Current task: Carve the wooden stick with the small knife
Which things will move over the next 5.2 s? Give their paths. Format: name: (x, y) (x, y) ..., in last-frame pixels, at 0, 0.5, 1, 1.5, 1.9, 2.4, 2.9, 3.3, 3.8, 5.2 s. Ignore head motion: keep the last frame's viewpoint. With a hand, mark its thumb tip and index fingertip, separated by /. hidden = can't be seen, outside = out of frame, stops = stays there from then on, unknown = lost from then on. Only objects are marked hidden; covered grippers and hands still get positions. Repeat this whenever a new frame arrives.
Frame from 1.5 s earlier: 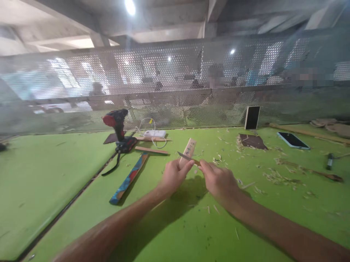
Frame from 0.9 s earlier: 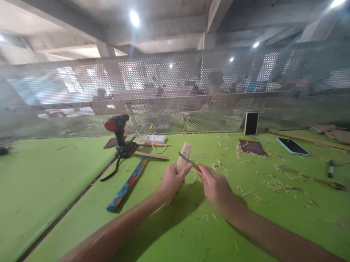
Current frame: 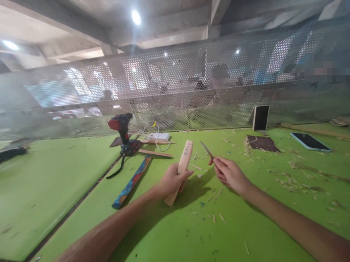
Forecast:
flat wooden stick with green print: (181, 169) (187, 172) (185, 172) (183, 169) (175, 170) (194, 152) (198, 168) (196, 169) (199, 168) (185, 162)
small carving knife: (212, 156) (207, 162) (212, 160) (217, 158) (217, 160) (225, 153) (219, 165) (212, 167) (208, 170) (199, 151)
left hand: (194, 171)/(186, 178) (199, 178)/(189, 179) (196, 176)/(188, 179) (191, 163)/(188, 173) (181, 151)/(180, 151) (183, 153)/(178, 151) (196, 190)/(200, 169) (196, 172)/(198, 172) (204, 179)/(202, 173) (194, 165)/(191, 159)
right hand: (213, 160)/(209, 168) (208, 166)/(203, 172) (214, 161)/(209, 166) (213, 162)/(209, 162) (211, 164)/(209, 163) (215, 158)/(215, 156) (215, 164)/(207, 151) (214, 168)/(205, 155) (211, 168)/(209, 172) (202, 151)/(204, 156)

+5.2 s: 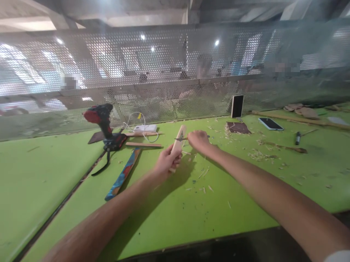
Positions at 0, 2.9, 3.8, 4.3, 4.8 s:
flat wooden stick with green print: (176, 148) (179, 163) (216, 215) (193, 201) (192, 217)
small carving knife: (187, 138) hidden hidden (197, 158) (220, 131)
left hand: (184, 150)/(181, 145) (186, 164)/(182, 159) (219, 211)/(201, 189) (207, 211)/(194, 190) (212, 248)/(193, 209)

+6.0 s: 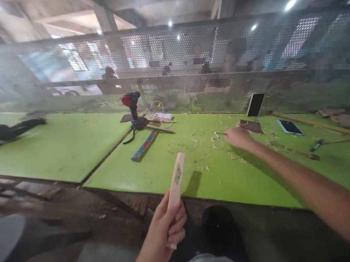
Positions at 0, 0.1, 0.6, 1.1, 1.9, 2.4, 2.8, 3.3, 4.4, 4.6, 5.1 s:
flat wooden stick with green print: (175, 195) (183, 200) (199, 221) (189, 195) (191, 198) (194, 214) (189, 204) (151, 154) (196, 142) stops
small carving knife: (226, 134) (216, 144) (208, 149) (199, 161) (202, 166) (223, 136) (209, 155) (205, 150) (214, 142) (213, 145) (212, 145)
left hand: (184, 204)/(183, 202) (188, 203)/(187, 197) (202, 222)/(195, 199) (198, 199)/(189, 185) (201, 203)/(191, 187) (205, 223)/(195, 201) (198, 208)/(189, 192) (162, 161)/(155, 158) (193, 140)/(197, 149) (191, 140)/(197, 150) (195, 146)/(196, 145)
right hand: (223, 135)/(225, 142) (218, 145)/(219, 152) (215, 150)/(213, 156) (205, 157)/(204, 163) (208, 162)/(206, 167) (224, 139)/(221, 145) (211, 154)/(212, 162) (200, 154)/(209, 158) (209, 144)/(207, 144) (208, 146)/(205, 147) (207, 143)/(206, 149)

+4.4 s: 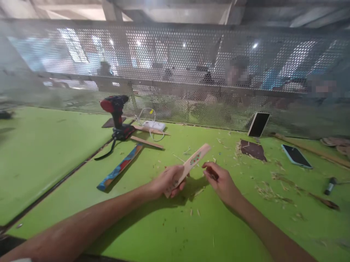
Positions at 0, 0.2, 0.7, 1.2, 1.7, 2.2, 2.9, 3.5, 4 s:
flat wooden stick with green print: (188, 167) (186, 169) (185, 169) (191, 174) (184, 169) (184, 170) (183, 171) stops
small carving knife: (210, 171) (207, 175) (206, 173) (198, 183) (189, 177) stops
left hand: (183, 165)/(187, 178) (181, 165)/(187, 178) (185, 175)/(187, 171) (199, 188)/(195, 179) (191, 179)/(186, 180) (192, 181)/(188, 177) (193, 183)/(188, 180) stops
right hand: (203, 172)/(200, 171) (201, 175)/(197, 175) (201, 171)/(199, 176) (201, 178)/(196, 180) (194, 184)/(185, 176) (196, 183)/(185, 177) (196, 183)/(186, 177) (198, 184)/(187, 176) (200, 184)/(187, 177)

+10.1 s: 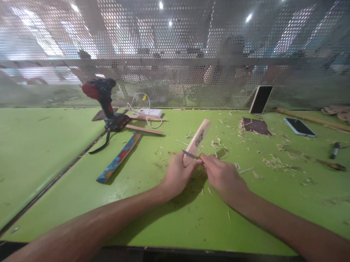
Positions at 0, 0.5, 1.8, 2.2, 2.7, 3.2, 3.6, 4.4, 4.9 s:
flat wooden stick with green print: (191, 152) (190, 150) (190, 149) (189, 152) (191, 153) (191, 151) (192, 144) (185, 156) (198, 167)
small carving knife: (198, 158) hidden (199, 153) (205, 148) (214, 141) (217, 140) (220, 138) (221, 139) (231, 138)
left hand: (202, 159)/(199, 161) (203, 158)/(196, 163) (197, 155)/(193, 162) (198, 157)/(192, 162) (200, 160)/(193, 165) (194, 159)/(192, 161) (192, 154)/(195, 152) (200, 162)/(200, 151) (207, 175)/(203, 176)

